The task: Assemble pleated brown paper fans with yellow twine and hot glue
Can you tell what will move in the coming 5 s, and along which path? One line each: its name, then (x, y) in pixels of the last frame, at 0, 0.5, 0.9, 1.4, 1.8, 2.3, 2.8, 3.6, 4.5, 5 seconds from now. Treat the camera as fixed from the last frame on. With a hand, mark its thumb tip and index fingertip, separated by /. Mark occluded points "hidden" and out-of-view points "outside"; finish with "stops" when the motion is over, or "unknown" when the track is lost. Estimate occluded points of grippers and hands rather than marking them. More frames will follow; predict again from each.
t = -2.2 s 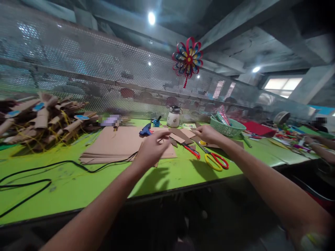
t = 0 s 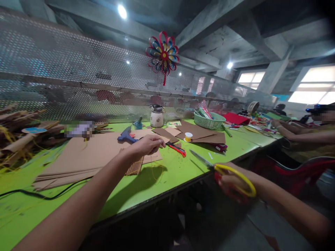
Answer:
red and yellow handled scissors: (220, 172) (189, 172) (188, 168) (189, 170) (190, 172) (186, 167) (189, 169) stops
length of yellow twine: (158, 160) (158, 166) (153, 168) (153, 169) (152, 168) (156, 167) (162, 167) (167, 157) (128, 153) (125, 176)
left hand: (165, 141)/(166, 147) (168, 145)/(167, 152) (164, 147)/(164, 154) (164, 150)/(163, 157) (163, 151)/(161, 157) (158, 143)/(160, 147) (170, 150)/(170, 158) (174, 149)/(175, 160) unknown
right hand: (221, 184)/(216, 182) (189, 180)/(186, 178) (184, 175)/(187, 177) (184, 175)/(188, 179) (182, 174)/(189, 179) (186, 167)/(185, 160) (166, 143)/(164, 149) (179, 139)/(168, 140) (219, 156)/(216, 161) (211, 153)/(209, 157)

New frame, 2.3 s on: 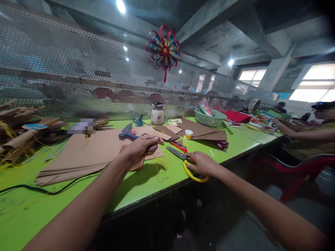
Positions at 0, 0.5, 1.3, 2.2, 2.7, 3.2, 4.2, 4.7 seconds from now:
red and yellow handled scissors: (188, 163) (192, 165) (192, 165) (192, 165) (192, 165) (192, 165) (190, 165) (210, 195)
length of yellow twine: (159, 163) (165, 162) (171, 152) (131, 149) (128, 171) (188, 164) (167, 162) (159, 159)
left hand: (161, 139)/(163, 143) (173, 146)/(174, 153) (178, 144)/(179, 155) unknown
right hand: (188, 163)/(187, 157) (170, 139)/(167, 145) (183, 134)/(172, 135) (222, 152)/(219, 157) (214, 149)/(211, 154) (192, 160)/(198, 165) (200, 175)/(186, 158) (221, 219)/(197, 191)

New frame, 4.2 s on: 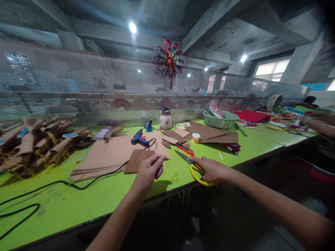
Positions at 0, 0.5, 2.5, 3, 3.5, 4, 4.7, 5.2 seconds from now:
red and yellow handled scissors: (196, 168) (211, 197) (219, 149) (203, 149) (201, 152) stops
length of yellow twine: (170, 165) (161, 163) (137, 168) (132, 163) (128, 158) (161, 141) (66, 181) (59, 186)
left hand: (166, 158)/(168, 161) (159, 161)/(162, 163) (134, 151)/(138, 151) (137, 141)/(142, 142) (99, 126)/(103, 126) (98, 150)/(100, 148) (68, 173)/(70, 177) (47, 166)/(51, 164)
right hand: (207, 179)/(193, 161) (221, 222)/(200, 194) (209, 145)/(213, 149) (201, 148)/(203, 146) (170, 167)/(169, 175) (209, 132)/(211, 136) (196, 156)/(197, 155) (97, 200)/(96, 192)

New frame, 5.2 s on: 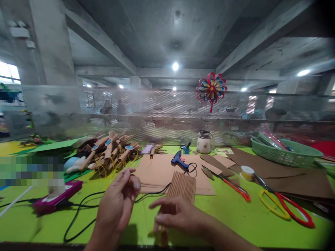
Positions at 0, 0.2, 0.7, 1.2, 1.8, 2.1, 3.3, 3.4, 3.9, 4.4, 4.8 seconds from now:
length of yellow twine: (142, 197) (150, 192) (156, 189) (168, 205) (180, 211) (186, 210) (189, 207) stops
left hand: (131, 174)/(132, 172) (126, 174)/(126, 173) (112, 165)/(114, 163) (133, 189)/(132, 196) (134, 191)/(134, 197) (136, 193)/(135, 202) (181, 207)/(178, 209) (180, 205)/(178, 209) (171, 181)/(168, 183) unknown
right hand: (158, 221)/(152, 210) (164, 207)/(162, 201) (191, 205)/(188, 214) (215, 211)/(220, 222) (231, 205)/(234, 211) (239, 202)/(243, 208) (199, 190)/(190, 185) (198, 189)/(187, 183) (196, 189)/(195, 190) (193, 201)/(190, 195) (194, 199)/(193, 191)

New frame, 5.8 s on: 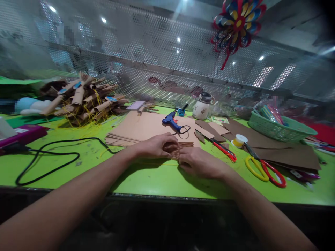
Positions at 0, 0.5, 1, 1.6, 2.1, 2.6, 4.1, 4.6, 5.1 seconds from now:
length of yellow twine: (175, 165) (178, 163) (178, 161) (176, 162) (176, 162) (176, 163) (178, 163) (173, 163) (165, 160)
left hand: (171, 157)/(179, 146) (174, 153)/(176, 150) (171, 162)/(168, 163) (162, 159)/(160, 160) (159, 160)/(157, 159) (156, 158)/(156, 160) (156, 154)/(156, 156) (158, 149)/(158, 149) (160, 139)/(161, 141)
right hand: (182, 165)/(178, 168) (186, 161)/(186, 163) (189, 167)/(185, 165) (192, 167)/(194, 169) (192, 169)/(194, 171) (197, 168)/(196, 171) (199, 173)/(203, 173) (185, 159)/(180, 142) (179, 163)/(175, 139)

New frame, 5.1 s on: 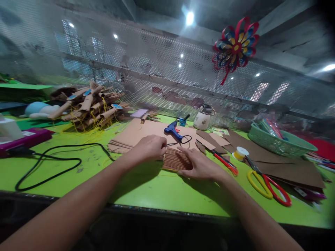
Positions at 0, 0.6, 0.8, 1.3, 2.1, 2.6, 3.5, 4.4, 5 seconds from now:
pleated brown paper: (176, 160) (174, 158) (174, 157) (177, 162) (183, 163) (183, 162) (179, 161) stops
length of yellow twine: (172, 171) (172, 171) (172, 171) hidden hidden hidden hidden (173, 166) (174, 162)
left hand: (163, 148)/(163, 150) (167, 147)/(169, 146) (174, 145)/(173, 148) (175, 158)/(174, 156) (179, 163)/(175, 157) (177, 160)/(175, 156) (176, 158)/(174, 158) (174, 160)/(173, 159) (173, 157)/(171, 159)
right hand: (181, 174)/(177, 149) (183, 166)/(174, 157) (183, 165)/(176, 154) (184, 166)/(178, 151) (186, 155)/(185, 156) (189, 159)/(187, 156) (185, 166)/(187, 164) (191, 166)/(193, 170) (202, 168)/(202, 173)

